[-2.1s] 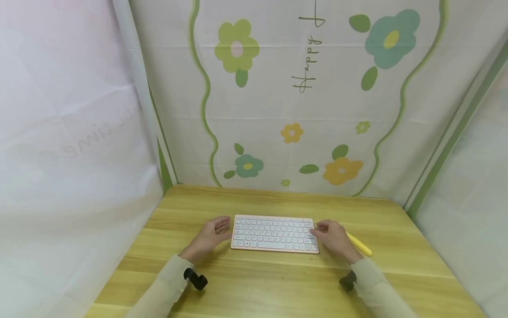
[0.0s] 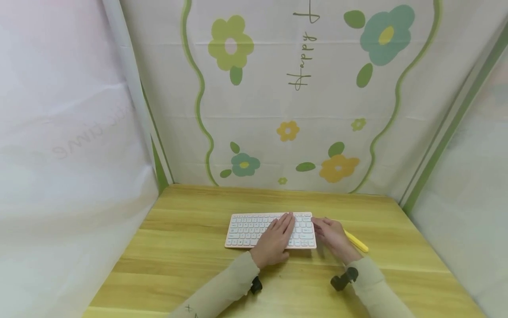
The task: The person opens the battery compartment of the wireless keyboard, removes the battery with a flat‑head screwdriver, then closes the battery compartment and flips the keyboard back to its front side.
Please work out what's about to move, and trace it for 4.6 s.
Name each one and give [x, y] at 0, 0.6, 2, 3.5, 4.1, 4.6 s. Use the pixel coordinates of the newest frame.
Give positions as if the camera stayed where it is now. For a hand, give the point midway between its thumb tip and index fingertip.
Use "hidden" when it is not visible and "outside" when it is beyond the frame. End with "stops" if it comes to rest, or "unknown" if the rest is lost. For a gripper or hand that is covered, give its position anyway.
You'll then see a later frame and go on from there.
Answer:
pink wireless keyboard with white keys: [271, 231] [267, 224] [245, 206] [266, 233] stops
left hand: [291, 236] [284, 221] [234, 196] [228, 234] [225, 237] [228, 230]
right hand: [312, 221] [314, 210] [280, 228] [305, 231] [307, 235] [304, 227]

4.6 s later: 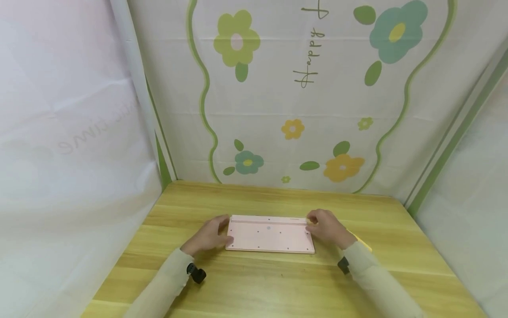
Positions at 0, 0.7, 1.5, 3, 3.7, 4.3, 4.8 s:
small pink battery cover: [296, 220] [294, 221] [293, 221] [300, 210] stops
right hand: [307, 227] [297, 225] [296, 225] [304, 212] [309, 211] [343, 223] [354, 239]

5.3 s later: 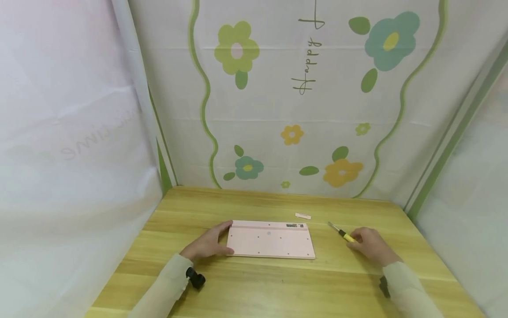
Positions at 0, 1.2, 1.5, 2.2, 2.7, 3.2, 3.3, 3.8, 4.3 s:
yellow-handled flat-head screwdriver: [352, 240] [341, 225] [328, 220] [310, 215] [303, 214] [314, 212] [317, 211] [324, 222] [335, 223]
right hand: [351, 246] [341, 231] [327, 227] [317, 217] [307, 215] [317, 218] [317, 221] [324, 228] [335, 229]

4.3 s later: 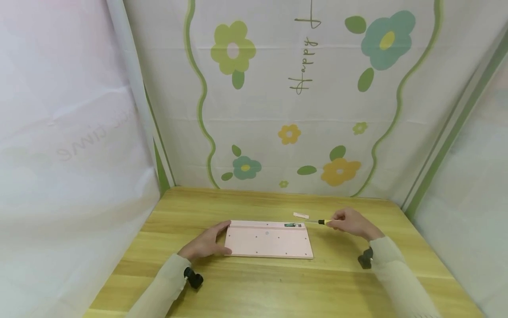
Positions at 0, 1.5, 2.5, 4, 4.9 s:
yellow-handled flat-head screwdriver: [333, 223] [343, 235] hidden hidden [344, 236]
small green battery: [290, 225] [290, 225] [290, 225] [290, 212] [281, 212]
right hand: [333, 228] [341, 238] [304, 226] [295, 215] [285, 214]

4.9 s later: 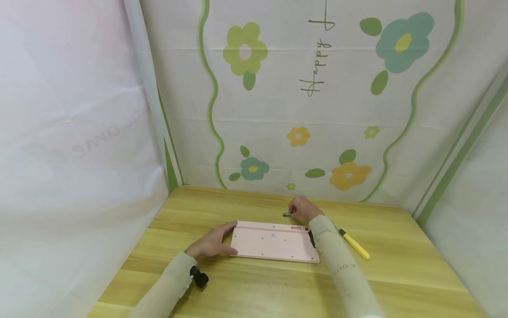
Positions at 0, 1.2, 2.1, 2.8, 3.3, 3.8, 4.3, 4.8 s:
small pink battery cover: [307, 219] [307, 219] [307, 218] [305, 219] [300, 226] stops
right hand: [292, 217] [310, 212] [310, 221] [308, 221] [304, 227] [302, 230] stops

